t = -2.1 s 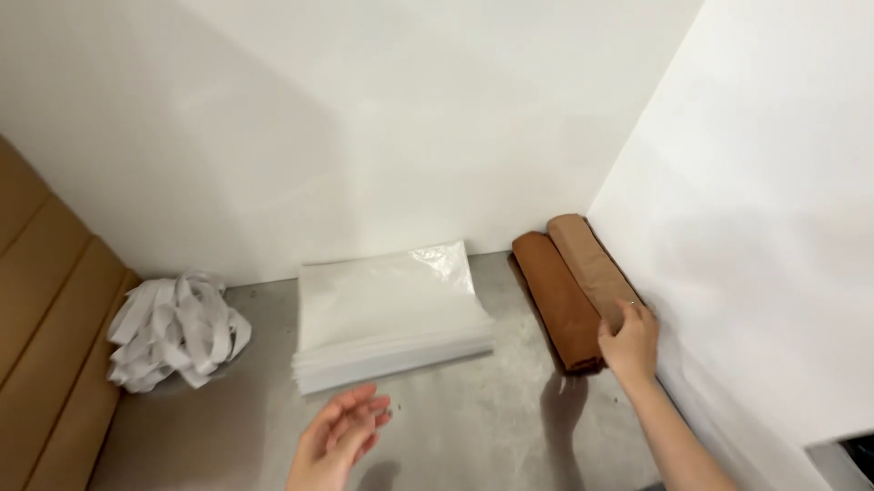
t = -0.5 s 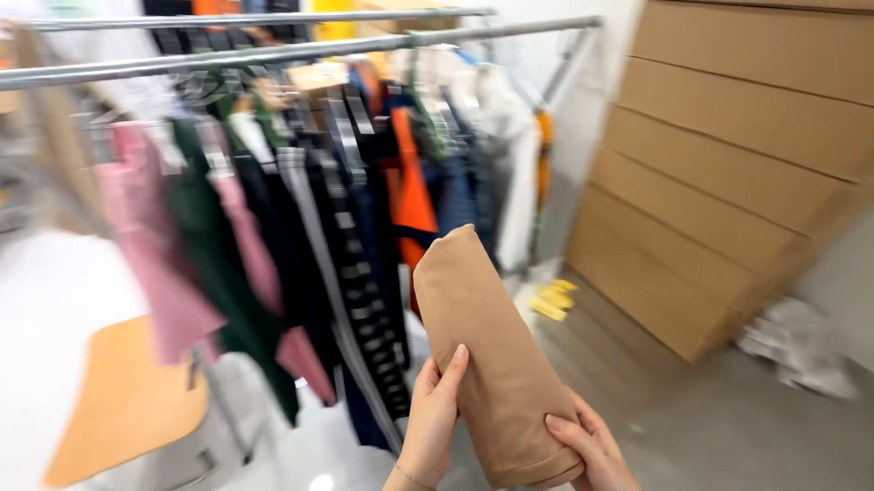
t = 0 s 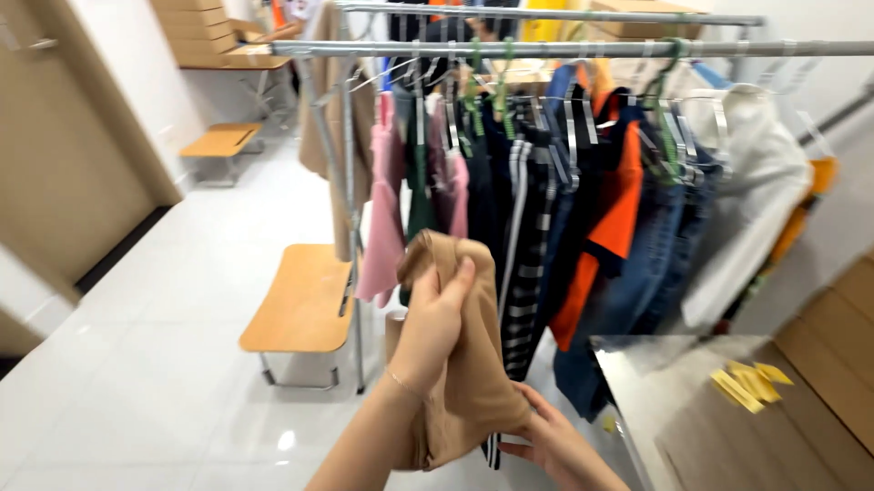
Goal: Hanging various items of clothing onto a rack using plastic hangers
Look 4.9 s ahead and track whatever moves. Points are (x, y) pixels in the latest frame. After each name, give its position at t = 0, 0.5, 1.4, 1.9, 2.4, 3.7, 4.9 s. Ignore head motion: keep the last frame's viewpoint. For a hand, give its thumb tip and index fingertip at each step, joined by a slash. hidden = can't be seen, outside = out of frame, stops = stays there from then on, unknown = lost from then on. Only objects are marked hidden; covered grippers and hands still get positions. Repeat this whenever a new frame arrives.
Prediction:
tan T-shirt: (457, 355) (383, 364) (336, 427) (360, 455) (328, 458) (556, 396) (510, 247)
left hand: (466, 261)/(477, 260) (310, 274)/(344, 268) (275, 412)/(287, 380) (326, 417)/(346, 406) (270, 423)/(327, 408) (484, 382)/(494, 334) (477, 214)/(491, 189)
right hand: (511, 405)/(502, 386) (474, 389)/(434, 412) (364, 454)/(360, 412) (404, 472)/(404, 464) (361, 379)/(348, 379) (633, 376)/(640, 410) (660, 150)/(666, 161)

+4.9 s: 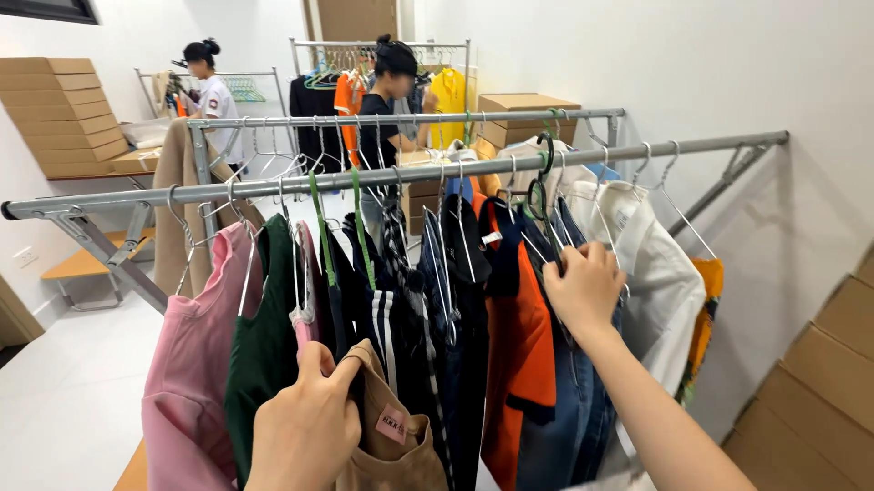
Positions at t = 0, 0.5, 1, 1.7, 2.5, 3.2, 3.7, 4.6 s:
tan T-shirt: (389, 443) outside outside outside outside outside outside outside
black plastic hanger: (542, 211) outside outside outside hidden outside outside outside
left hand: (339, 400)/(358, 358) (296, 480)/(328, 410) outside outside outside outside outside outside
right hand: (556, 268)/(566, 278) outside outside outside outside outside outside outside

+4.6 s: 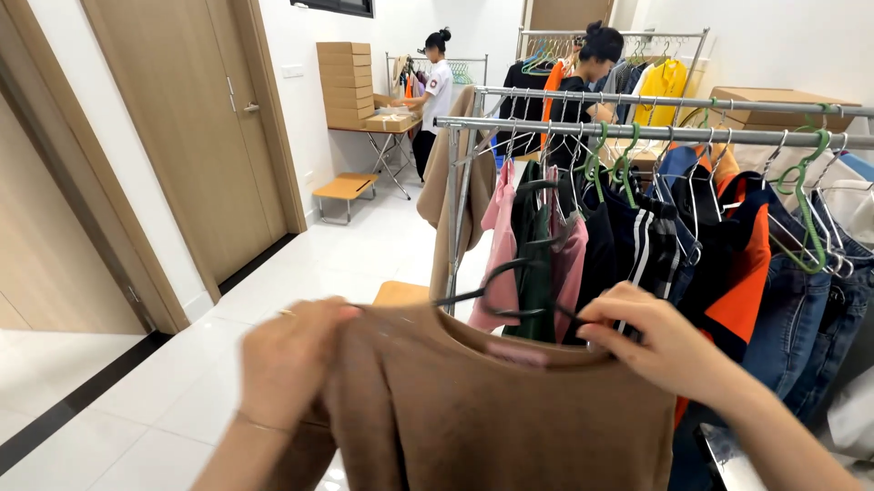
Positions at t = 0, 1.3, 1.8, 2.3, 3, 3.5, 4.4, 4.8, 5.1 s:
tan T-shirt: (498, 416) outside (798, 369) (741, 283) (721, 308) stops
black plastic hanger: (519, 293) hidden outside (782, 177) (758, 185) stops
left hand: (331, 318)/(351, 305) (632, 401)/(622, 397) (780, 260)/(746, 230) (676, 264)/(685, 226) (659, 332)/(682, 316) (768, 439)/(804, 429) unknown

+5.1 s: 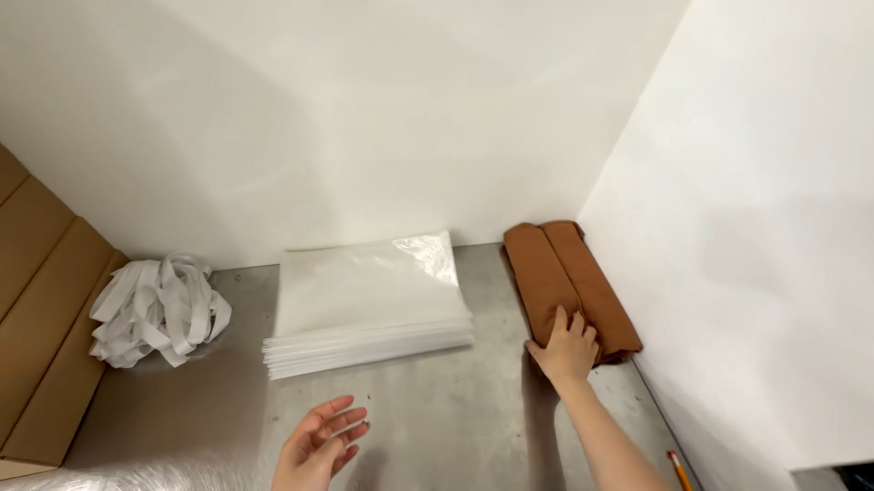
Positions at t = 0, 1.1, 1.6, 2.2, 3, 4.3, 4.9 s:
rust-brown T-shirt: (544, 286) outside hidden hidden hidden hidden hidden
left hand: (340, 437)/(351, 404) outside unknown

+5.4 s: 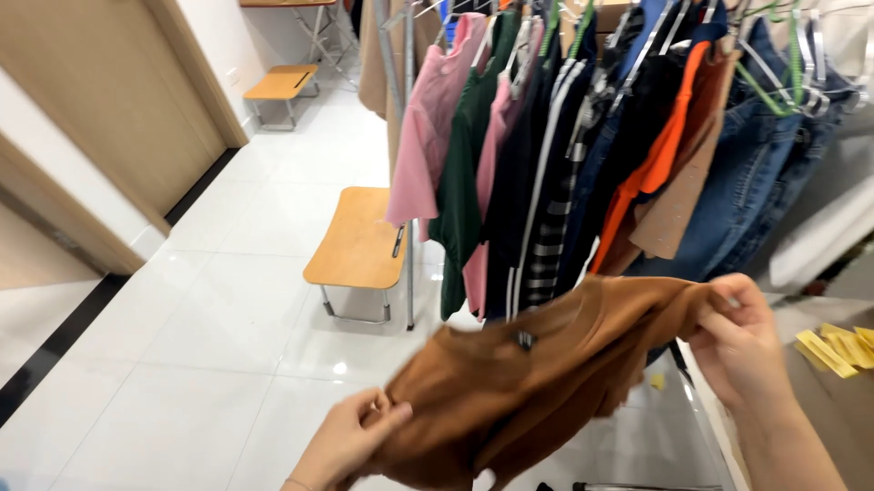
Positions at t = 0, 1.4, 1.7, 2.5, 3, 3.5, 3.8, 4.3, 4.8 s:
rust-brown T-shirt: (533, 382) (732, 224) (704, 221) (606, 197) (598, 223) (548, 298) (497, 337) (467, 371) (473, 396)
green plastic hanger: (774, 65) (774, 65) (774, 65) (793, 26) (817, 134) (698, 320) (601, 297) (580, 299) (593, 283)
left hand: (409, 406)/(384, 423) (559, 290)/(542, 268) (611, 185)/(611, 190) (573, 139)/(577, 142) (558, 168)/(565, 171) (514, 208)/(525, 199) (514, 236)/(525, 234) (505, 261)/(497, 218) (460, 274)/(413, 280)
right hand: (688, 308)/(713, 301) (847, 221)/outside (795, 89)/(805, 78) (810, 79)/(824, 45) (798, 198)/(816, 171) (762, 447)/(746, 378) (641, 418)/(628, 341) (619, 402)/(599, 328) (574, 410)/(562, 390)

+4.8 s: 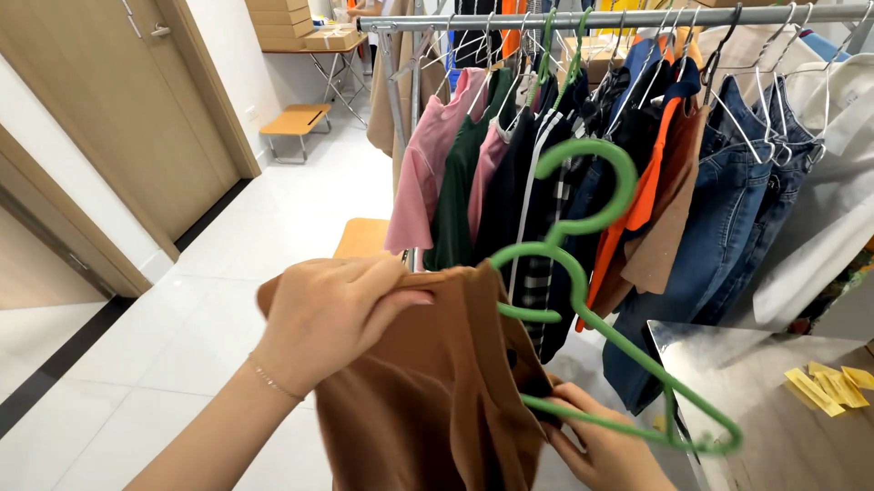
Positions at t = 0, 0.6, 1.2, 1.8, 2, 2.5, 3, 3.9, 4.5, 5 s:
tan T-shirt: (665, 225) (665, 225) (665, 225) (676, 139) (651, 188) (634, 179) (612, 211) (677, 197) hidden hidden
rust-brown T-shirt: (423, 396) (436, 442) (597, 357) (682, 190) (700, 153) (677, 165) (687, 195) (709, 219) hidden hidden
black plastic hanger: (714, 65) (714, 65) (714, 65) (714, 65) (694, 88) (656, 109) (668, 87) hidden hidden hidden
green plastic hanger: (553, 307) (512, 350) (751, 378) (728, 202) (722, 160) (708, 102) (713, 90) hidden hidden hidden
left hand: (424, 292)/(384, 296) (414, 370)/(387, 354) (532, 316)/(510, 312) (713, 163)/(675, 149) (674, 161)/(666, 139) (638, 172)/(651, 140) (580, 247)/(579, 246) (712, 414)/(764, 414) outside outside
right hand: (542, 432)/(532, 413) (575, 400)/(596, 401) (798, 453)/(786, 454) unknown

